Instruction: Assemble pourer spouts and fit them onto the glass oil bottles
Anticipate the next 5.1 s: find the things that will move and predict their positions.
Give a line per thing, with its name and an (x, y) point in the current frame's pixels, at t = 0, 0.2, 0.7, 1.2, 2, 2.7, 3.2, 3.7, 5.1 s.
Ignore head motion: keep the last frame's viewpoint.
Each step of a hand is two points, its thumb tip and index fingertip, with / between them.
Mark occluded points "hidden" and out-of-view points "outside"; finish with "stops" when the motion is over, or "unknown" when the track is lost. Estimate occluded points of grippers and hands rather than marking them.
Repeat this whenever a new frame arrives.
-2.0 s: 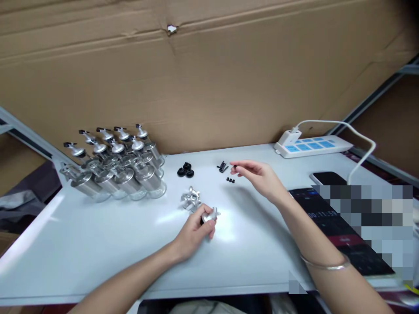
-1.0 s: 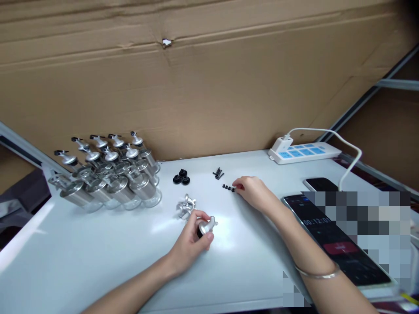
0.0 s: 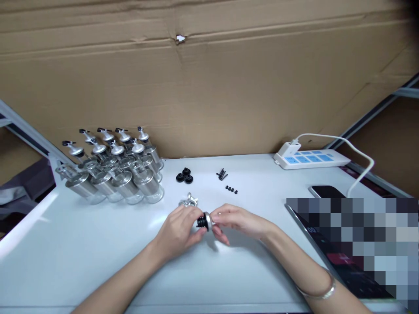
silver spout body: (209, 222) (206, 219) (200, 213) (204, 215) (198, 217) (202, 222) (204, 225) (206, 228) (216, 219)
black ribbed stopper: (202, 222) (199, 219) (194, 212) (196, 215) (194, 219) (193, 222) (195, 225) (197, 228) (191, 217)
left hand: (205, 225)/(205, 221) (203, 223)/(201, 218) (196, 211)/(194, 218) (200, 217)/(191, 226) (193, 210)/(190, 224) (198, 220)/(194, 230) (200, 224)/(194, 230) (202, 233)/(197, 233) (180, 218)/(191, 213)
right hand: (210, 219)/(219, 235) (206, 219)/(213, 232) (202, 215)/(205, 223) (217, 210)/(205, 207) (210, 214)/(201, 209) (207, 217)/(206, 216) (207, 227)/(210, 232) (206, 221)/(227, 232) (217, 203)/(241, 226)

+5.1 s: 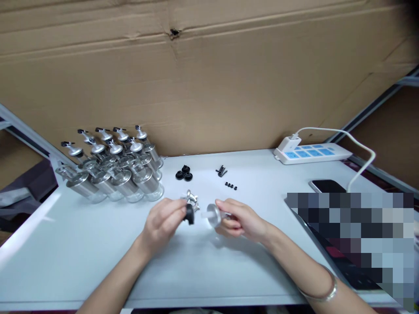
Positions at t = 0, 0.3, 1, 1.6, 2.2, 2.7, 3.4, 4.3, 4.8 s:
silver spout body: (215, 215) (219, 183) (215, 186) (205, 212) (202, 226) (202, 227) hidden hidden hidden
black ribbed stopper: (189, 214) (184, 185) stops
pile of silver spout bodies: (192, 200) (192, 200) (192, 200) (191, 209) (195, 218) stops
left hand: (179, 215)/(189, 210) (178, 187)/(185, 180) (175, 184)/(184, 174) (201, 231)/(196, 188) (204, 241)/(203, 198) (210, 246)/(206, 199) (125, 183)/(109, 169) (132, 181)/(129, 187) (132, 179)/(132, 191)
right hand: (215, 200)/(239, 222) (223, 177)/(226, 198) (218, 181)/(220, 193) (205, 210)/(204, 209) (207, 217)/(204, 220) (207, 221)/(205, 215) (209, 202)/(210, 205) (151, 159)/(151, 151) (138, 153)/(140, 146)

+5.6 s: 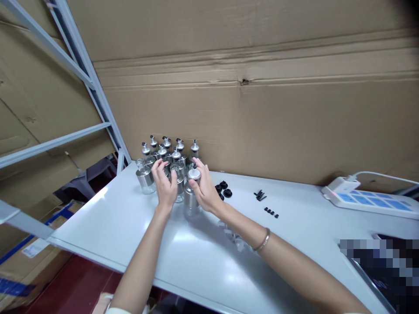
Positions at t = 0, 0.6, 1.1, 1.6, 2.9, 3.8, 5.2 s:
steel-sleeved glass oil bottle: (192, 197) (194, 187) stops
steel-sleeved glass oil bottle with spout: (178, 169) (178, 169) (177, 166) hidden (176, 184) stops
steel-sleeved glass oil bottle with spout: (164, 157) (164, 157) (164, 157) hidden (164, 164) (153, 139) (158, 179)
left hand: (173, 170)/(168, 162) (174, 173)/(178, 168) (173, 177)/(164, 164) (150, 170)/(147, 163) (158, 170)/(154, 164) (159, 175)/(164, 177) (146, 167)/(132, 161)
right hand: (189, 180)/(188, 167) (192, 167)/(195, 151) (176, 162)/(172, 155) unknown

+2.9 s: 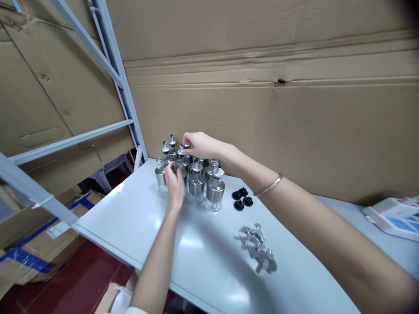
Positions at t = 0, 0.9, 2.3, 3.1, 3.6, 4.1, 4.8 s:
steel-sleeved glass oil bottle with spout: (184, 164) (176, 138) (177, 179) stops
steel-sleeved glass oil bottle with spout: (168, 159) (168, 159) (168, 159) (168, 159) (165, 162) (138, 179) (162, 174)
left hand: (178, 169)/(175, 163) (178, 175)/(182, 177) (168, 165)/(154, 158) (166, 160)/(160, 152) (167, 152)/(163, 151) (131, 155)/(129, 158) (161, 158)/(160, 157)
right hand: (184, 156)/(183, 149) (181, 122)/(175, 114) (174, 150)/(176, 151) (210, 177)/(216, 165) stops

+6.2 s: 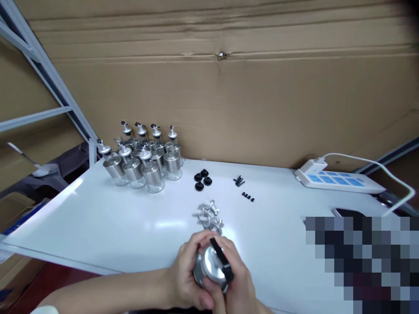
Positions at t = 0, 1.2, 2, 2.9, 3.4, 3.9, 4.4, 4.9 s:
steel-sleeved glass oil bottle: (204, 269) (223, 279) (220, 270) (195, 255) (182, 247) (173, 210) (167, 186) (170, 177)
silver pourer spout with black stopper: (215, 262) (250, 276) (245, 273) (273, 274) (305, 277) (299, 295) (295, 293) (268, 270)
black spout lever: (221, 257) (256, 266) (261, 278) (295, 264) (341, 291) (329, 302) (322, 303) (288, 270)
left hand: outside/(215, 234) outside/(222, 284) outside/(235, 287) unknown
right hand: (207, 278)/(215, 240) outside/(246, 298) (221, 268)/(227, 261) (304, 311)/(243, 271) (303, 267)/(283, 262) (294, 284)/(277, 282) (283, 277)/(272, 282) (262, 260)/(253, 265)

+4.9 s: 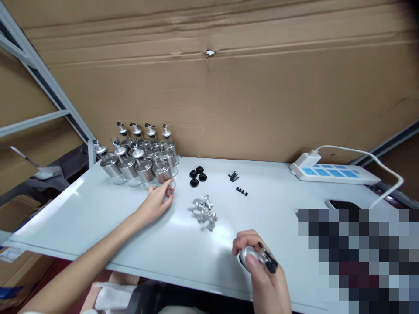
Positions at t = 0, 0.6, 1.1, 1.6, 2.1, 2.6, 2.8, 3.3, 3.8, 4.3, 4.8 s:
silver pourer spout with black stopper: (251, 257) (205, 195) (204, 209) (204, 220) (209, 223) (208, 221) (208, 216) (211, 220) (211, 220) (211, 222) (213, 217)
black spout lever: (268, 256) (216, 191) (212, 202) (214, 214) (221, 214) (234, 202) (246, 177) (237, 178) (236, 180) (236, 181) hidden
left hand: (172, 194)/(175, 181) (203, 200)/(203, 191) (201, 207)/(206, 205) (215, 232)/(213, 222) (219, 229)/(216, 225) (213, 233)/(214, 220) (212, 230)/(211, 216) (216, 235)/(215, 220) (217, 235)/(216, 219) (217, 235)/(216, 219) (218, 222)/(217, 210)
right hand: (244, 248)/(237, 253) (206, 193)/(199, 186) (206, 207)/(201, 201) (207, 216)/(211, 214) (212, 214)/(223, 217) (238, 186)/(231, 203) (247, 168)/(241, 176) (237, 177)/(238, 181) (240, 178)/(237, 179) (242, 172)/(237, 183) (236, 173)/(231, 179)

